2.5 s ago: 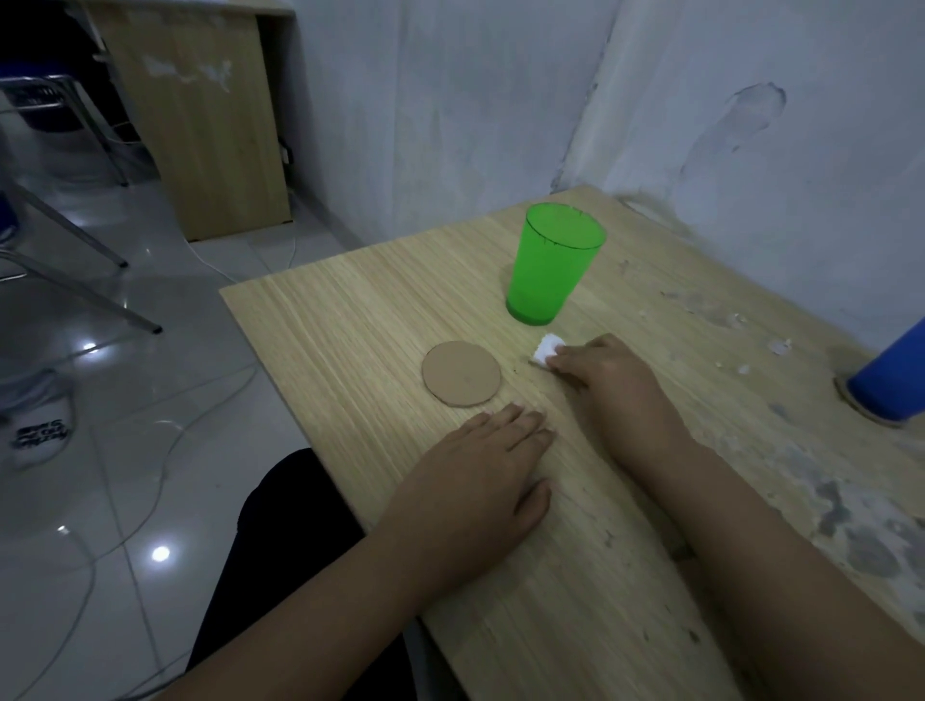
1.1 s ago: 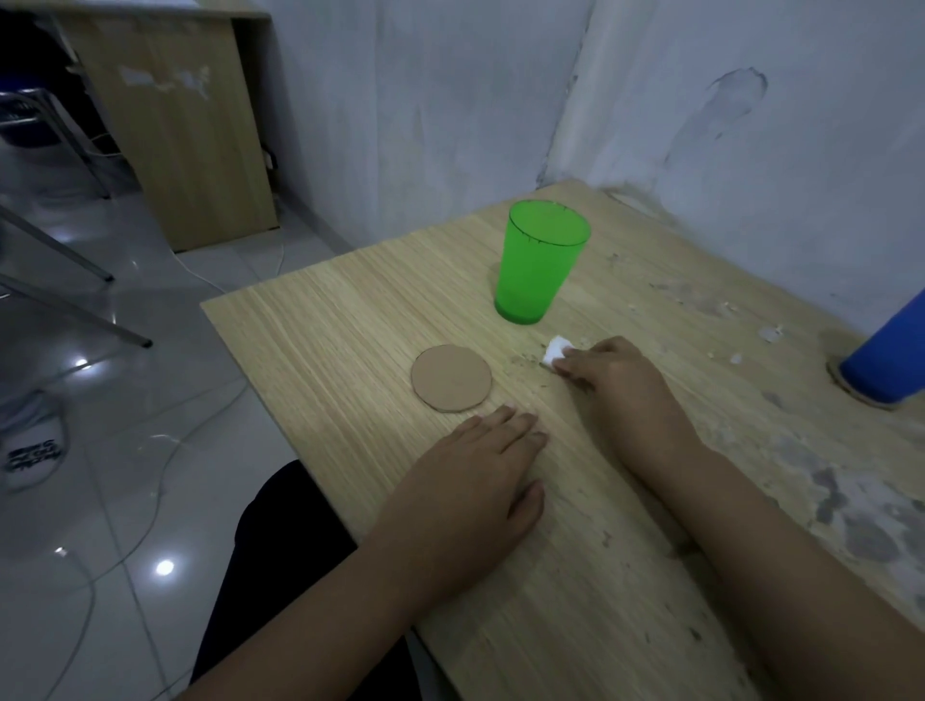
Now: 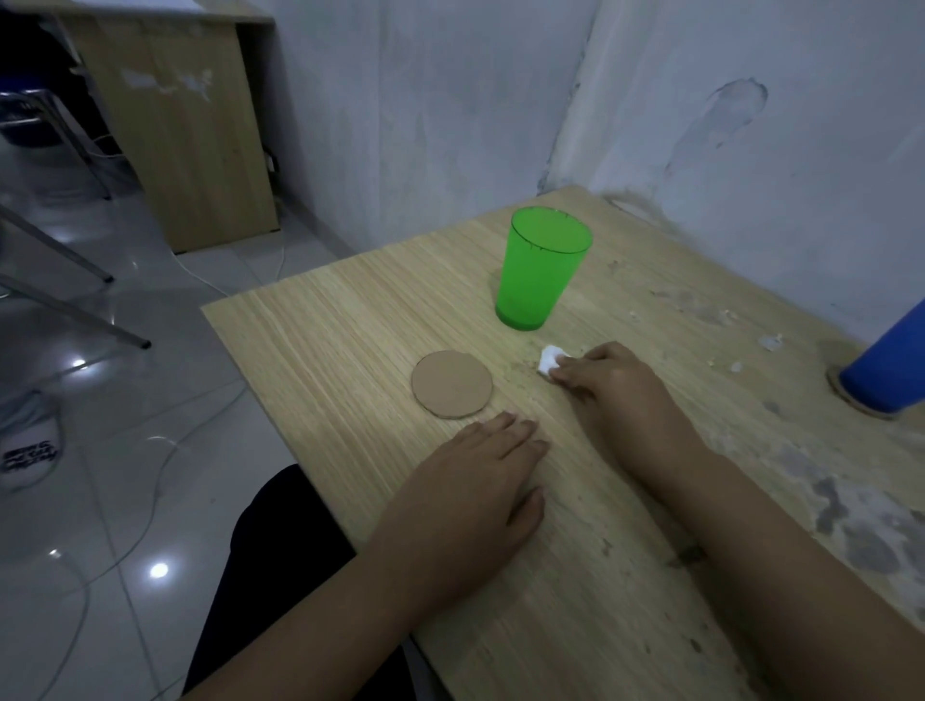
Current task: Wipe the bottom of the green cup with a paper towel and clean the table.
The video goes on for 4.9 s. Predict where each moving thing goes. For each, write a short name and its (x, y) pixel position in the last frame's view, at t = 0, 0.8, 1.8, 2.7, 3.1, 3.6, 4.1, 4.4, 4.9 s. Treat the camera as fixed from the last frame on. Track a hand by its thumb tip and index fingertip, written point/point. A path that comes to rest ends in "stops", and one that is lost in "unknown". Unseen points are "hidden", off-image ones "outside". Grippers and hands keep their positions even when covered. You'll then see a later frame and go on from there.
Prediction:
crumpled white paper towel: (551, 361) (570, 371) (554, 385) (562, 418) (595, 377) (534, 334) (531, 393) (534, 340) (555, 405)
left hand: (546, 487)/(546, 434) (543, 455)/(556, 407) (548, 386)/(553, 384) (538, 398)/(564, 387) (553, 456)/(569, 417) (549, 466)/(555, 438) (545, 467)/(550, 443) (546, 467)/(548, 440) (543, 468)/(544, 436)
right hand: (555, 386)/(538, 378) (591, 397)/(577, 364) (576, 387)/(561, 371) (568, 393)/(533, 385) (590, 387)/(592, 358) (543, 331)/(531, 323) (542, 398)/(530, 403) (547, 356)/(533, 351) (575, 419)/(552, 414)

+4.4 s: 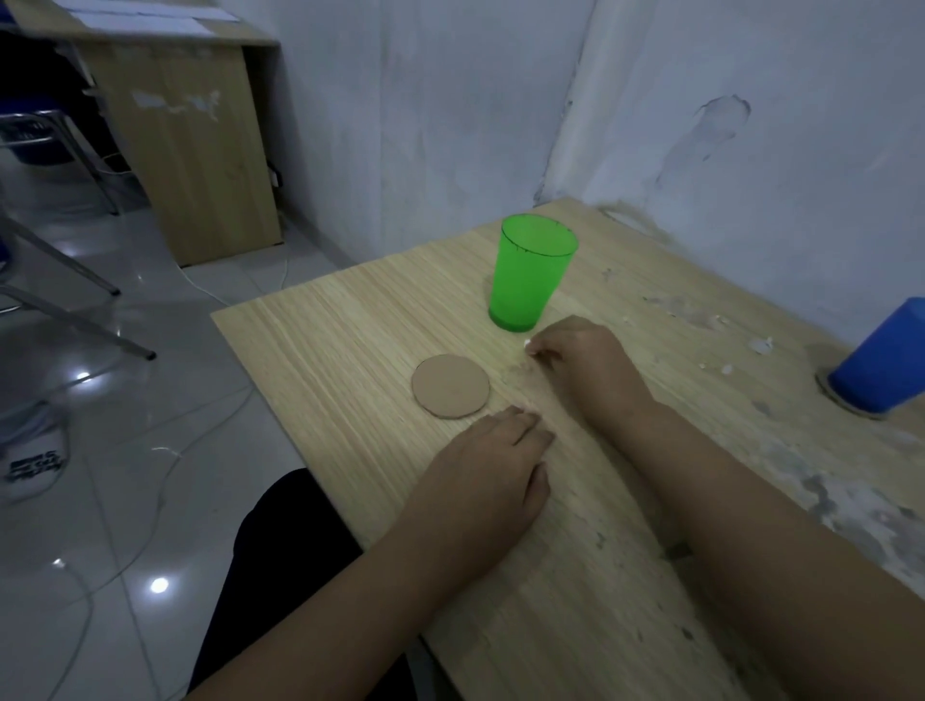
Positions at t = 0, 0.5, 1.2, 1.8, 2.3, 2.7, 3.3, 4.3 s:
crumpled white paper towel: (529, 344) (550, 405) (527, 366) (519, 358) (508, 372) (504, 357) (511, 384) (536, 353)
left hand: (541, 463)/(543, 439) (538, 465)/(539, 435) (534, 463)/(536, 442) (543, 476)/(538, 438) (545, 489)/(535, 437) (541, 490)/(534, 437) (542, 481)/(540, 426) (538, 482)/(533, 434)
right hand: (542, 359)/(529, 354) (569, 419)/(547, 414) (543, 377)/(528, 376) (536, 372)/(518, 368) (523, 383)/(505, 378) (517, 376)/(502, 375) (524, 375)/(503, 381) (548, 355)/(535, 355)

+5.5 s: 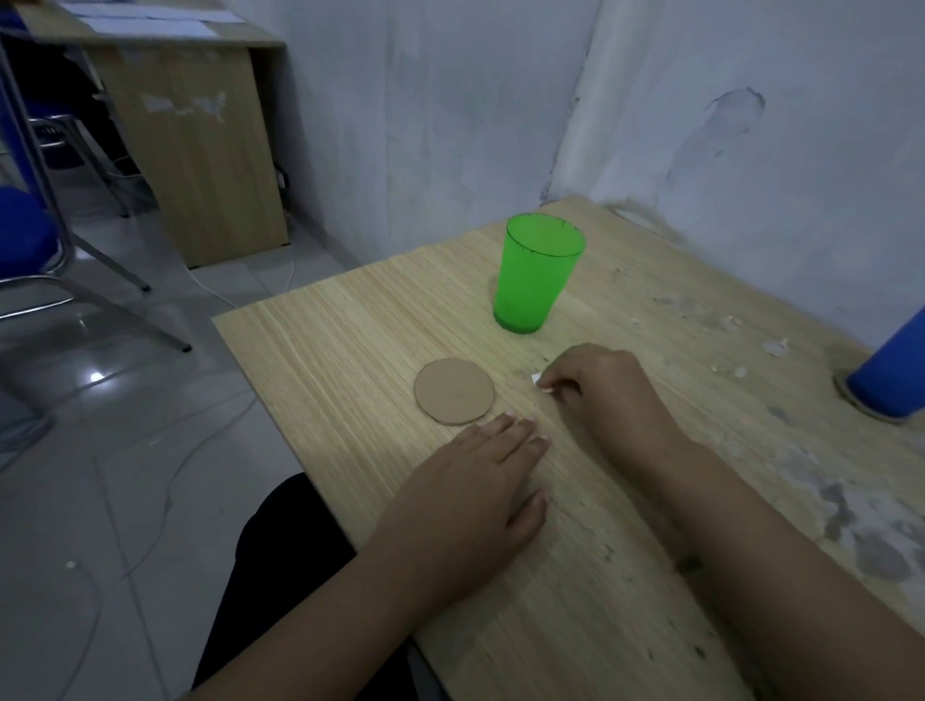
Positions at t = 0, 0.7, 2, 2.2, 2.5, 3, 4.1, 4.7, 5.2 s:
crumpled white paper towel: (539, 382) (506, 343) (558, 373) (558, 368) (560, 360) (592, 321) hidden hidden hidden
left hand: (548, 493)/(548, 431) (551, 491)/(547, 432) (537, 373)/(559, 352) (530, 371)/(561, 349) (557, 357)/(556, 342) (585, 328)/(589, 318) unknown
right hand: (552, 383)/(539, 383) (519, 347)/(505, 347) (561, 382)/(559, 369) (556, 376)/(557, 361) (559, 363)/(563, 351) (593, 334)/(592, 310) unknown

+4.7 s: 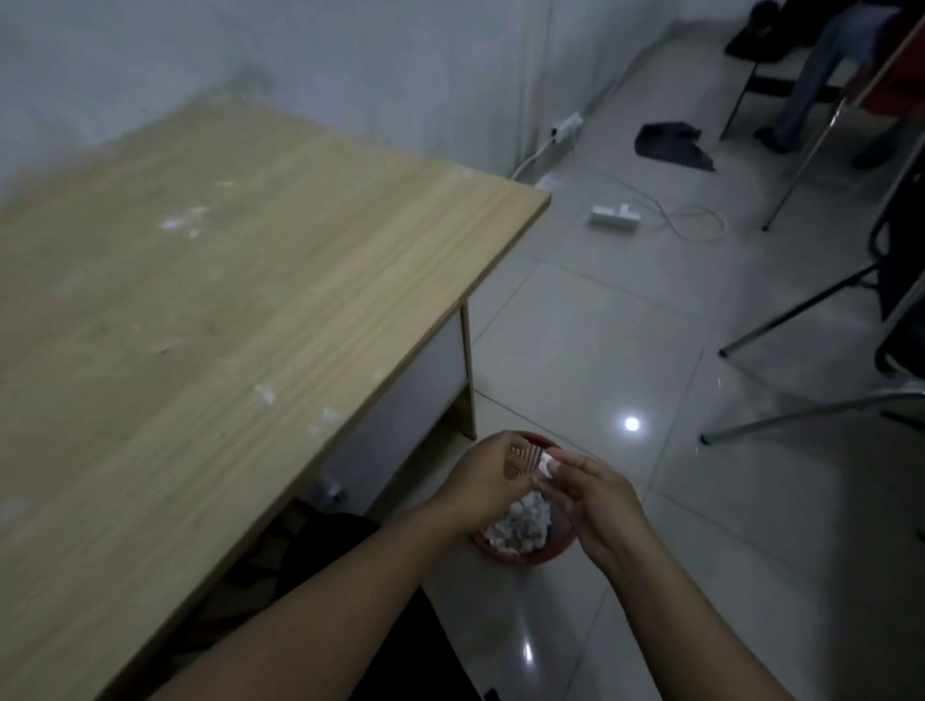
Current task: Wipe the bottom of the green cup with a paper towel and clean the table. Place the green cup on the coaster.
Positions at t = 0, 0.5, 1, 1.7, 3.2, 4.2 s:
left hand: (535, 476)/(532, 449) (497, 506)/(499, 482) (492, 472)/(496, 442) (4, 455)/outside unknown
right hand: (547, 472)/(540, 462) (539, 502)/(535, 482) (512, 468)/(517, 440) (92, 396)/(42, 311) unknown

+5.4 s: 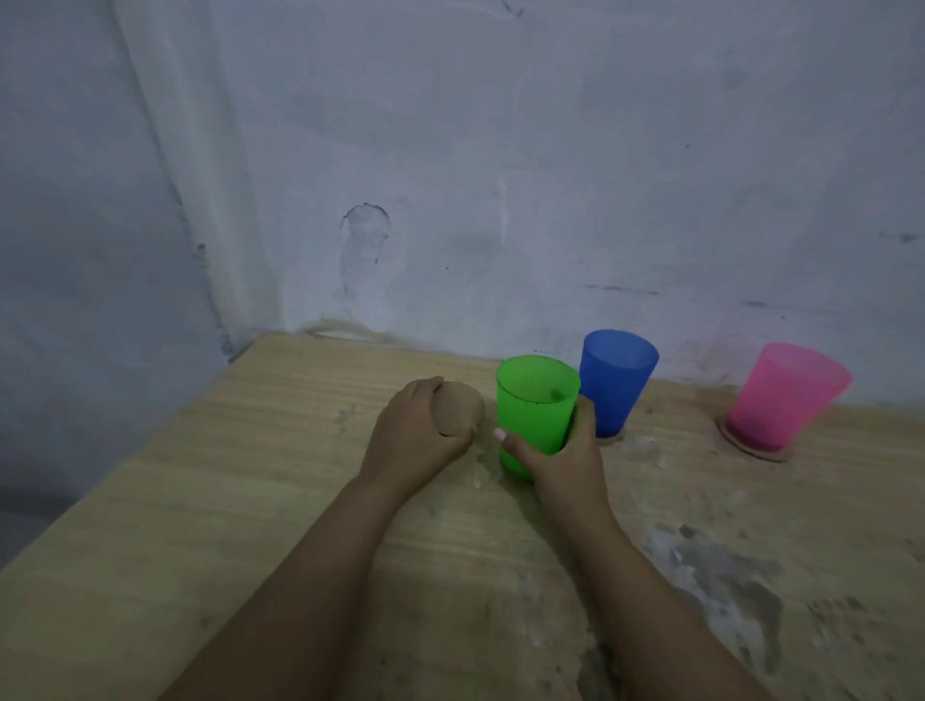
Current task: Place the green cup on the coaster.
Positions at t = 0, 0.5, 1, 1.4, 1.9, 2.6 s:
green plastic cup: (533, 416) (524, 416) (518, 398) (473, 353) (450, 361) (450, 361)
round brown cardboard coaster: (457, 409) (458, 407) (451, 400) (442, 402) (436, 411) (446, 410)
left hand: (468, 426)/(439, 373) (478, 424)/(431, 353) (470, 416)/(405, 342) (466, 416)/(397, 341) (459, 416)/(390, 344) (451, 425)/(410, 381)
right hand: (499, 436)/(543, 397) (486, 437)/(532, 393) (482, 420)/(527, 376) (442, 373)/(481, 337) (424, 383)/(460, 346) (435, 424)/(515, 361)

